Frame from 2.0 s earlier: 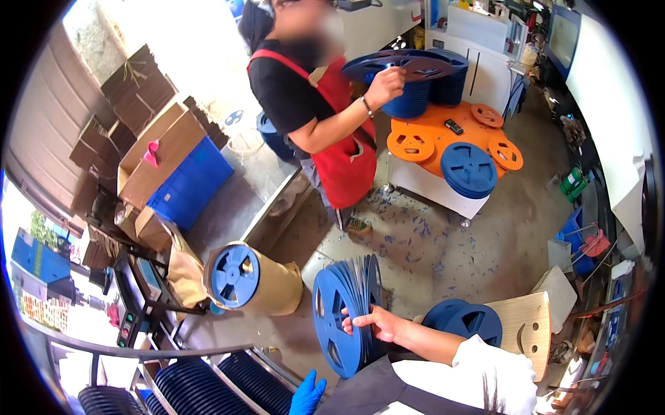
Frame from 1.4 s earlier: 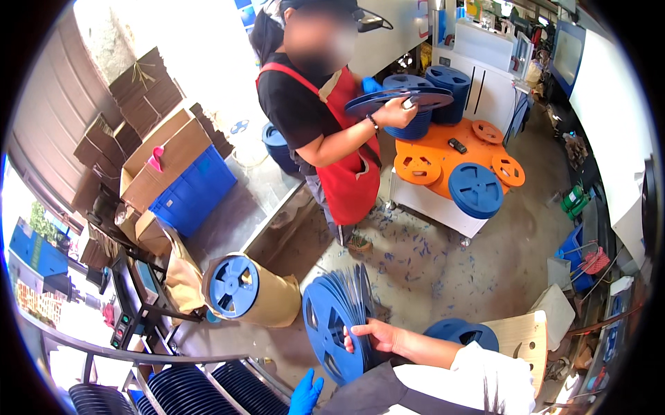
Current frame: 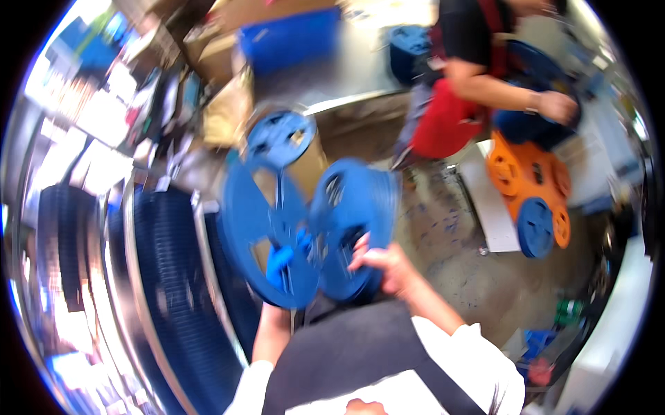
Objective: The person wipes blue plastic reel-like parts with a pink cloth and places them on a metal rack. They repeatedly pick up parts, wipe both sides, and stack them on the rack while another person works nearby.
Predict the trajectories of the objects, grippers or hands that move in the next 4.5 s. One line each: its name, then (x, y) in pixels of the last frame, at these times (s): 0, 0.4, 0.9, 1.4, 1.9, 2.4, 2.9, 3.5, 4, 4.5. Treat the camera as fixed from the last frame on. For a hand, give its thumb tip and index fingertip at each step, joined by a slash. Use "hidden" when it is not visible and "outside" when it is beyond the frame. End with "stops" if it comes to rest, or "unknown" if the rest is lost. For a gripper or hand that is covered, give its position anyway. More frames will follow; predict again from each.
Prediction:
stack of blue plastic reels: (353, 226) (365, 234) (368, 222) (378, 206) (381, 189) (357, 152) (366, 148) (345, 184) (352, 193) (347, 193)
blue plastic reel: (270, 228) (248, 253) (267, 253) (297, 245) (322, 231) (279, 179) (305, 180) (245, 130) (270, 143) (270, 145)
left hand: (290, 250)/(291, 225) (229, 289)/(260, 254) (246, 279)/(282, 252) (278, 256)/(311, 245) (331, 256)/(324, 233) (264, 232)/(254, 235) (264, 210)/(280, 217) (257, 142)/(252, 125) (300, 169)/(297, 149) (273, 191)/(275, 177)
right hand: (366, 257)/(362, 246) (380, 243)/(371, 235) (367, 253)/(359, 237) (372, 248)/(364, 238) (378, 229)/(371, 230) (352, 192)/(349, 198) (351, 186)/(355, 178) (362, 188)/(365, 188) (366, 200)/(370, 200) (372, 205)/(368, 200)

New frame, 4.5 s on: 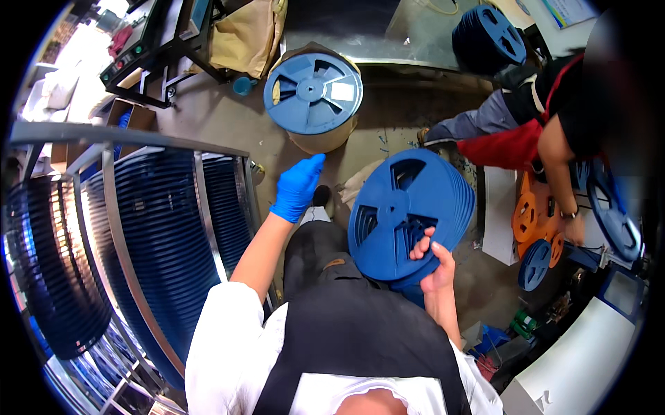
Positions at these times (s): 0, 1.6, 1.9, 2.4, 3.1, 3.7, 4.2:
stack of blue plastic reels: (412, 215) (327, 317) (338, 312) (333, 319) (345, 321) (345, 307) (339, 316)
blue plastic reel: (399, 214) (323, 315) (336, 311) (330, 318) (340, 320) (343, 303) (334, 313)
left hand: (315, 172)/(320, 156) (260, 256)/(239, 243) (213, 293)/(209, 286) (327, 310)/(319, 285) (253, 274)/(233, 260) (246, 299)/(235, 291) (250, 310)/(248, 299)
right hand: (436, 244)/(430, 230) (408, 350)/(391, 343) (422, 348)/(403, 344) (418, 355)/(398, 351) (421, 357)/(403, 350) (429, 340)/(410, 335) (424, 354)/(405, 344)

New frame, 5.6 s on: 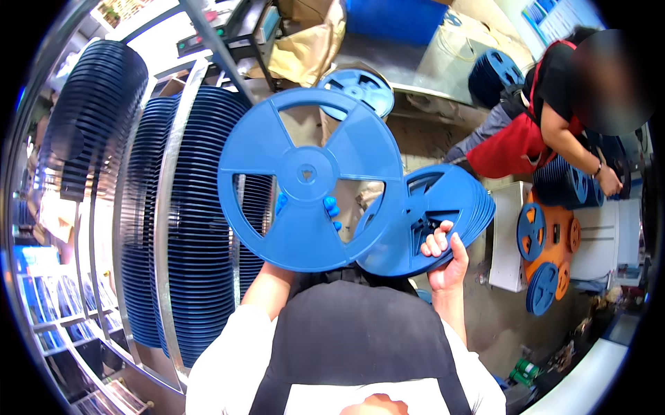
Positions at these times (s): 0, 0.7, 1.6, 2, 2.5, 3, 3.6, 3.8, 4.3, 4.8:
stack of blue plastic reels: (428, 220) (481, 174) (444, 110) (442, 103) (438, 98) (441, 151) (380, 197) (365, 195) (385, 206) (380, 194)
blue plastic reel: (309, 176) (427, 163) (436, 107) (434, 101) (426, 95) (424, 148) (367, 194) (360, 194) (384, 204) (376, 186)
pink cloth: hidden outside outside outside (372, 19) (408, 156) (339, 177) (388, 188) (295, 219) (316, 209)
left hand: (287, 194)/(321, 191) (420, 168)/(409, 157) outside outside (346, 6)/(358, 5) (417, 161)/(413, 154) (358, 187)/(361, 184) (394, 201)/(397, 166) (290, 208)/(282, 193) (310, 230)/(332, 210)
right hand: (456, 234)/(445, 224) (472, 181)/(458, 168) (452, 118)/(449, 120) (450, 112)/(448, 114) (447, 111)/(444, 113) (452, 176)/(444, 169) (420, 244)/(410, 235) (415, 246)/(404, 238) (456, 252)/(443, 249) (456, 214)/(444, 214)

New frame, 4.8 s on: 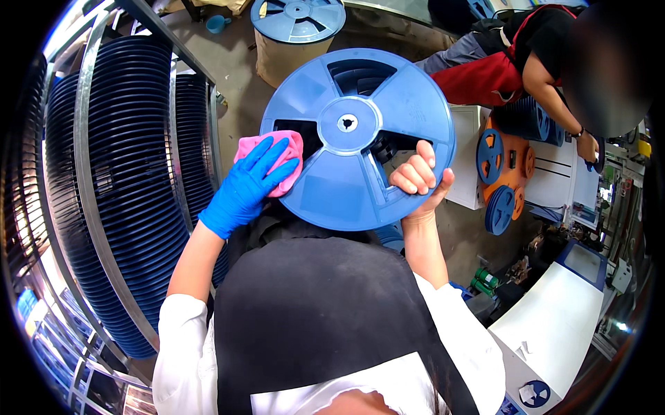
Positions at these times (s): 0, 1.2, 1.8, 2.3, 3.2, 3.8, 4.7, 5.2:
stack of blue plastic reels: (357, 140) (382, 141) (392, 151) (419, 128) (425, 133) (406, 123) (407, 113) (401, 119)
blue plastic reel: (352, 131) (338, 118) (267, 133) (310, 150) (331, 169) (312, 159) (320, 152) (327, 162)
pink cloth: (272, 160) (274, 183) (219, 211) (242, 210) (297, 95) (304, 113) (309, 112) (316, 121)
left hand: (270, 186)/(295, 161) (267, 204)/(266, 176) (199, 210)/(202, 184) (221, 188)/(226, 165) (308, 80)/(305, 72) (320, 148)/(298, 96) (319, 149)/(315, 134) (323, 145)/(312, 135)
right hand: (452, 171)/(435, 166) (417, 101)/(383, 95) (416, 150)/(400, 141) (420, 184)/(398, 131) (430, 209)/(396, 154) (410, 192)/(364, 146) (404, 188)/(361, 141) (386, 183)/(357, 141)

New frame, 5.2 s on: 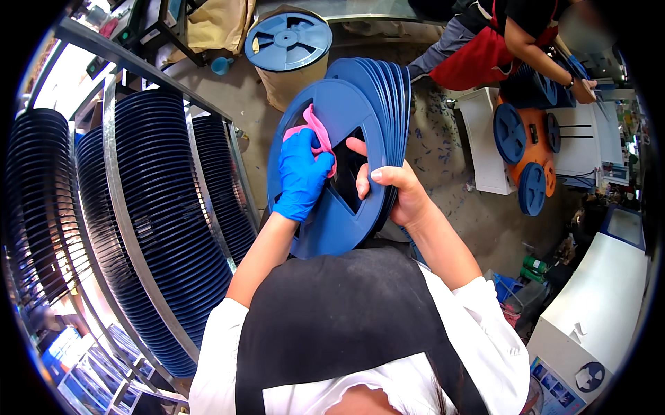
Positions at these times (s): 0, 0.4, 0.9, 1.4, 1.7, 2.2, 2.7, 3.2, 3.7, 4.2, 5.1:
stack of blue plastic reels: (382, 114) (397, 116) (397, 114) (420, 114) (445, 128) (421, 112) (381, 88) (373, 109) (350, 135) (362, 116) (367, 113)
blue plastic reel: (324, 168) (329, 169) (329, 172) (344, 166) (363, 155) (329, 124) (276, 124) (290, 148) (306, 174) (304, 179) (302, 171)
pink cloth: (314, 135) (321, 139) (321, 142) (289, 158) (291, 214) (282, 191) (246, 203) (267, 231) (192, 183) (228, 182) (263, 262)
left hand: (326, 155)/(314, 148) (334, 158)/(320, 150) (335, 158)/(324, 152) (299, 181)/(297, 171) (280, 196)/(286, 188) (240, 185)/(251, 165) (214, 216)/(211, 194) (244, 244)/(232, 222) (177, 187)/(177, 166) (218, 175)/(214, 176) (243, 264)/(243, 255)
right hand: (379, 176)/(351, 144) (386, 184)/(361, 149) (387, 189)/(362, 152) (419, 177)/(390, 145) (453, 172)/(417, 136) (437, 136)/(402, 100) (392, 112)/(353, 84) (394, 129)/(355, 106) (405, 136)/(356, 116) (402, 137)/(350, 119) (407, 138)/(356, 119)

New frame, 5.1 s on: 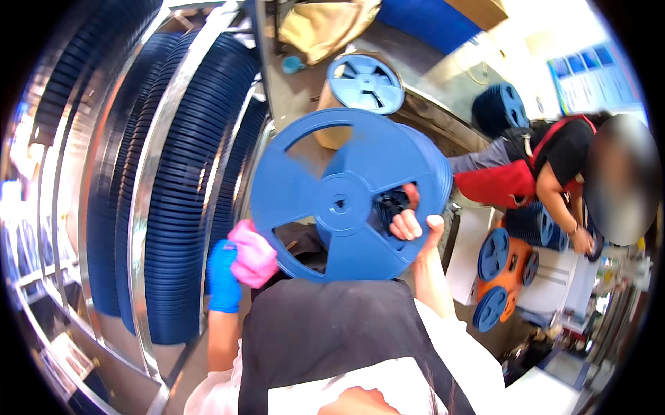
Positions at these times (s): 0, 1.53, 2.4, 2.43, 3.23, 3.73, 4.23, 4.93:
stack of blue plastic reels: (416, 185) (403, 165) (347, 184) (343, 184) (328, 175) (325, 172) (330, 175) (334, 177)
blue plastic reel: (341, 199) (313, 183) (42, 325) hidden (52, 155) (55, 160) (50, 161) (42, 163)
pink cloth: (253, 254) (279, 239) (53, 300) (37, 286) (78, 177) (79, 175) (66, 248) (148, 269)
left hand: (234, 245)/(237, 238) (248, 261)/(250, 229) unknown
right hand: (434, 217)/(404, 184) (405, 182)/(381, 158) (355, 170)/(344, 167) (353, 171)/(342, 168) (338, 170)/(330, 169) (337, 168)/(330, 165) (345, 167)/(336, 166) (343, 176)/(337, 173)

